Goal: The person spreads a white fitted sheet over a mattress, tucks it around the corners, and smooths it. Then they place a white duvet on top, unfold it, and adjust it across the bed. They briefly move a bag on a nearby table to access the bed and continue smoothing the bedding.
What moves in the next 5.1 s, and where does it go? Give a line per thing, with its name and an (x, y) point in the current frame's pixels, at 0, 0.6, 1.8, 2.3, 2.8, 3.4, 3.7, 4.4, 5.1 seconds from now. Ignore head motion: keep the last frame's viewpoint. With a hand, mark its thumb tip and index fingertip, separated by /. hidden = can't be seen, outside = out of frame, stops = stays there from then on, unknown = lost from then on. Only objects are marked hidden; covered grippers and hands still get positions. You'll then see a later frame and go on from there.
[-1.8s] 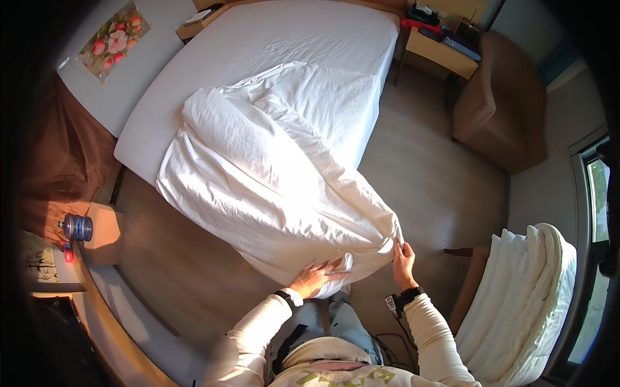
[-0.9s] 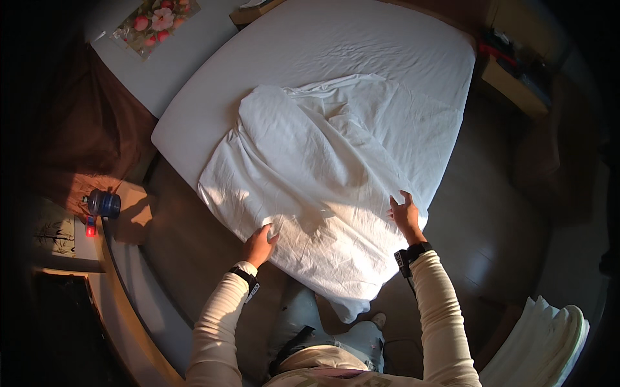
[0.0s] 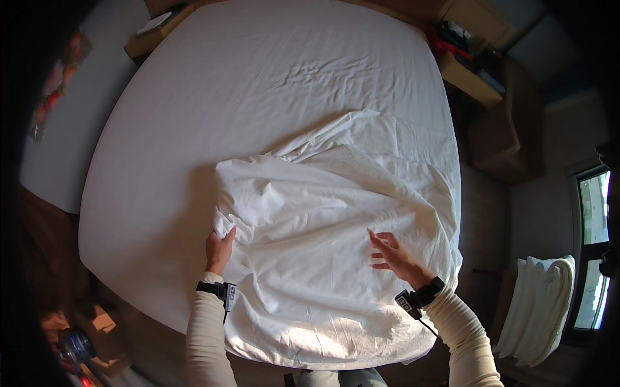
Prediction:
white bed sheet (duvet cover): (334, 247) (407, 254) (414, 254) (407, 250) (415, 256) (436, 281) (431, 300) outside hidden
left hand: (235, 228)/(227, 224) (363, 260)/(359, 258) (422, 197)/(398, 172) (399, 155)/(397, 162) (421, 187)/(413, 193) (461, 245)/(458, 228) (417, 279)/(402, 274) unknown
right hand: (371, 236)/(375, 238) (408, 318)/(405, 310) (421, 197)/(418, 192) (392, 200)/(411, 191) (423, 198)/(409, 206) (437, 267)/(427, 258) (453, 322)/(448, 307) outside/(547, 380) unknown

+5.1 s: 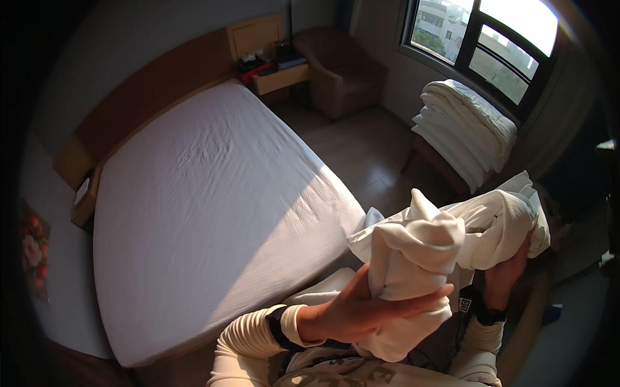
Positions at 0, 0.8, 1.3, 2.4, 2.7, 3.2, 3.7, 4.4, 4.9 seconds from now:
white bed sheet (duvet cover): (431, 252) (199, 193) (197, 217) (171, 248) (109, 274) (87, 312) (76, 333) (102, 314) (93, 288)
right hand: (525, 230)/(519, 203) (370, 72)/(366, 55) (230, 139)/(244, 122) (194, 298)/(197, 290) (140, 313)/(139, 308) (109, 368)/(109, 366) outside (105, 347)/(109, 348) (97, 263)/(105, 269)

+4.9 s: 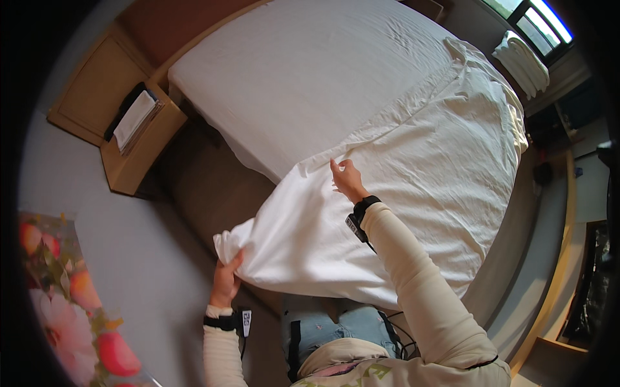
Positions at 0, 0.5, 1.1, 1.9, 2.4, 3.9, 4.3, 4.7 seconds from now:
white bed sheet (duvet cover): (397, 189) (362, 194) (399, 181) (454, 226) (463, 206) (497, 118) (505, 105) (511, 101)
left hand: (237, 256)/(241, 243) (227, 271)/(234, 262) (270, 164)/(258, 159) (414, 250)/(426, 235) (400, 320)/(412, 317) (509, 158)/(501, 146) (522, 140)/(519, 129) (518, 118)/(513, 108)
right hand: (330, 163)/(342, 170) (353, 119)/(351, 134) (293, 203)/(295, 204) (388, 310)/(376, 312) (447, 307)/(448, 306) (518, 150)/(511, 158) (516, 124)/(508, 125) (529, 127)/(527, 130)

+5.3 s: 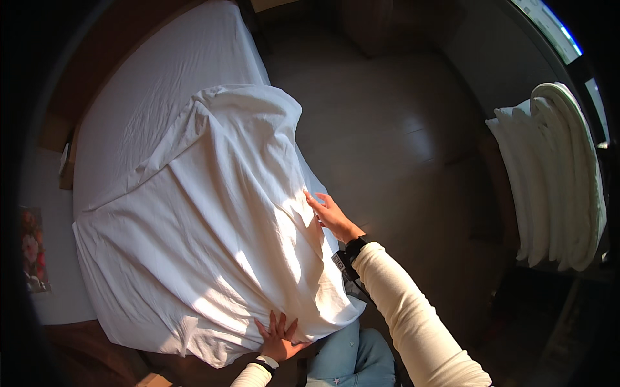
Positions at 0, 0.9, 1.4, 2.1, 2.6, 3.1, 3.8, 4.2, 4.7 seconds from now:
white bed sheet (duvet cover): (228, 232) (195, 173) (182, 169) (235, 117) (233, 73) (249, 93) (270, 116) (257, 169) (262, 182)
left hand: (308, 346)/(294, 318) (338, 109)/(326, 113) (285, 137)/(276, 129) (340, 64)/(335, 73) (328, 31)/(323, 42) (331, 73)/(325, 73) (381, 93)/(377, 101) (352, 96)/(349, 99) (369, 149)/(344, 145)
right hand: (308, 197)/(318, 199) (309, 73)/(307, 80) (285, 59)/(280, 74) (348, 13)/(335, 8) outside outside outside (336, 64)/(352, 78) (339, 64)/(337, 76)

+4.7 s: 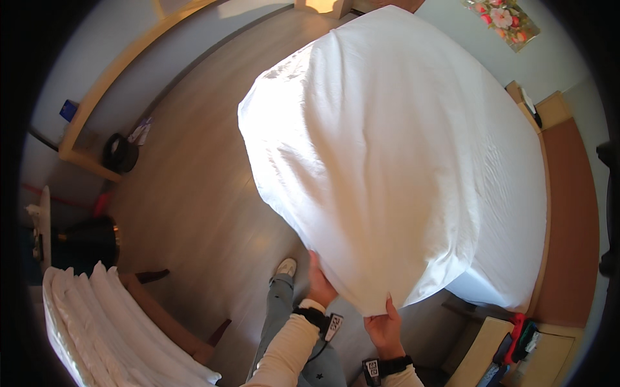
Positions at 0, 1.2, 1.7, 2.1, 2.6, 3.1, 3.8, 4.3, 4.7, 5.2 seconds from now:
white bed sheet (duvet cover): (368, 160) (288, 103) (303, 64) (318, 68) (324, 110) (336, 132) (322, 104) (421, 73) (464, 118) (513, 173)
left hand: (311, 250)/(333, 242) (252, 218)/(257, 207) (246, 98)/(261, 108) (219, 81)/(220, 90) (220, 120)/(223, 123) (249, 139)/(252, 145) (216, 117)/(215, 121) (369, 152)/(383, 139) (464, 134)/(443, 141) (525, 137)/(515, 141)
right hand: (391, 298)/(383, 287) (238, 164)/(261, 166) (235, 151)/(236, 150) (206, 175)/(209, 165) (216, 193)/(224, 182) (254, 130)/(264, 121) (260, 125)/(279, 119) (380, 119)/(366, 145) (464, 177)/(466, 178) (522, 243)/(522, 241)

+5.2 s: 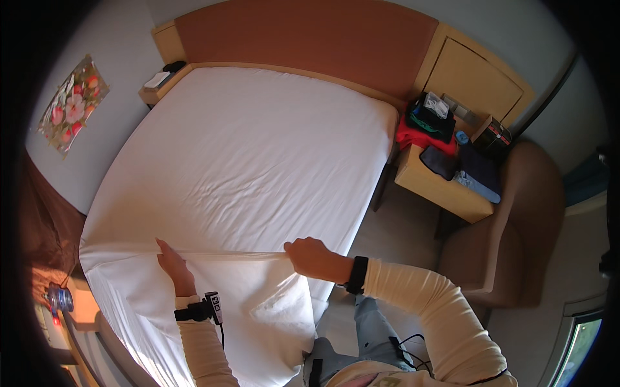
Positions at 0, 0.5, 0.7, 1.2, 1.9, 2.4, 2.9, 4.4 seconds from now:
white bed sheet (duvet cover): (213, 300) (325, 129) (354, 99) (364, 105) (376, 84) (392, 86) (356, 100) (336, 125)
small clear plastic bag with white cable: (436, 105) (436, 105) (436, 105) (436, 105) (433, 102) (464, 133) (472, 138) (472, 138)
left hand: (159, 237)/(170, 244) (284, 65)/(285, 82) (311, 39)/(309, 53) (331, 74)/(333, 81) (402, 89)/(399, 93) (412, 85)/(409, 90) (392, 106)/(388, 105) (390, 142)/(389, 143)
right hand: (297, 260)/(294, 255) (400, 116)/(399, 115) (416, 104)/(417, 104) (421, 89)/(422, 93) (431, 111)/(434, 91) (459, 137)/(472, 134) (444, 123)/(451, 117) (435, 138)/(427, 116)

